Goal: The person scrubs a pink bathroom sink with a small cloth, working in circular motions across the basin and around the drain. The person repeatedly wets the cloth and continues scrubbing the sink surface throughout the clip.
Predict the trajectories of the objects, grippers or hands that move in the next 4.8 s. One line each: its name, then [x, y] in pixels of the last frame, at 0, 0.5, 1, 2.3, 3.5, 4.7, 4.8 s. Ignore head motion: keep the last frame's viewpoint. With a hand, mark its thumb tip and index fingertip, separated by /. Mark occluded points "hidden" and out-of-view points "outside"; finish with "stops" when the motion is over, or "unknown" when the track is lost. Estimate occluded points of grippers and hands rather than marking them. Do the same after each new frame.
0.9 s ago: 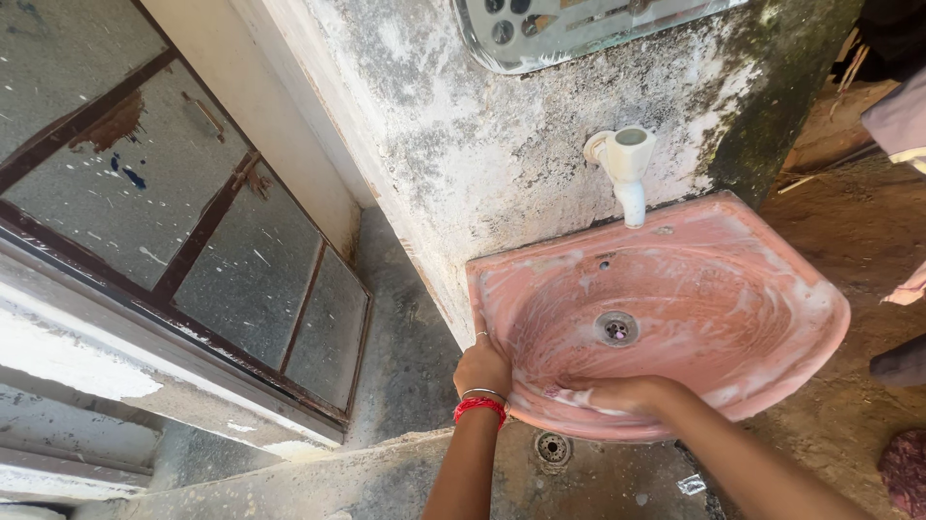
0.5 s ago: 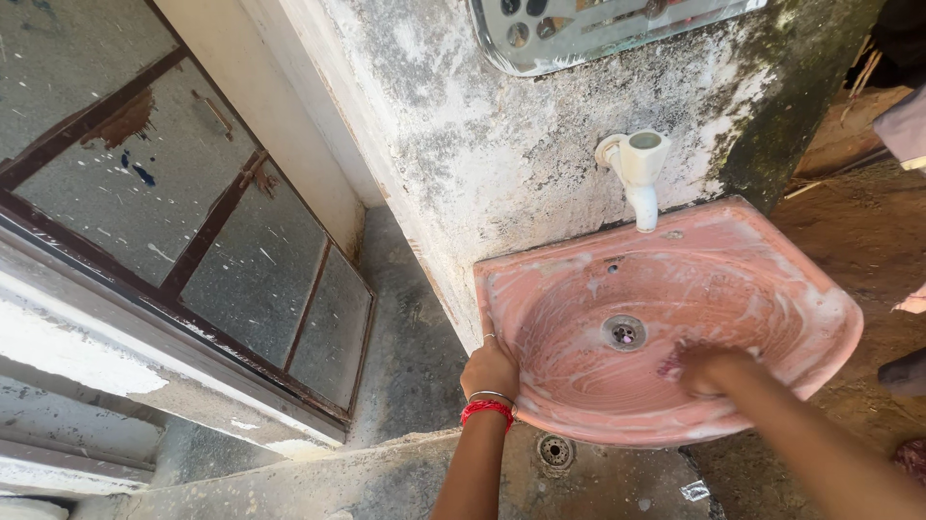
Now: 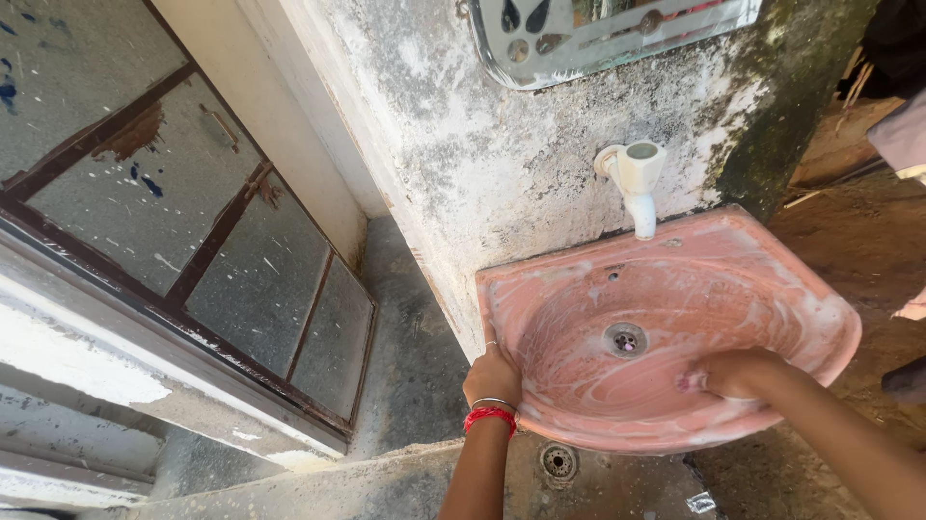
small pink soapy cloth: [692, 380] [679, 393] [631, 388] [626, 379] [640, 381] [602, 403] [637, 399]
right hand: [707, 387]/[680, 380] [690, 406]/[675, 391] [634, 403]/[630, 376] [622, 384]/[613, 365] [643, 393]/[631, 376] [615, 410]/[596, 391] [641, 407]/[623, 389]

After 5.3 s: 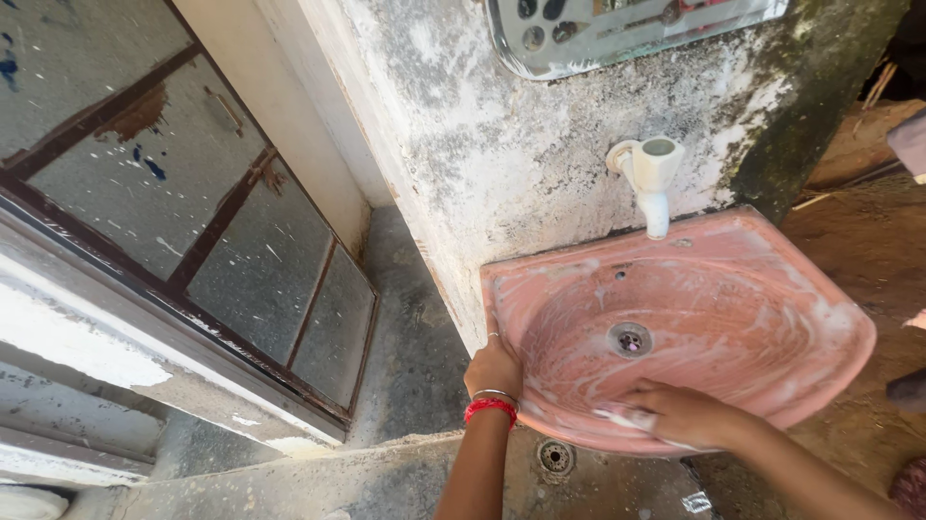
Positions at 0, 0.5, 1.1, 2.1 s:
small pink soapy cloth: [622, 413] [777, 322] [819, 290] [807, 285]
right hand: [623, 417]/[614, 403] [807, 338]/[767, 293] [822, 306]/[851, 325] [801, 310]/[830, 308]

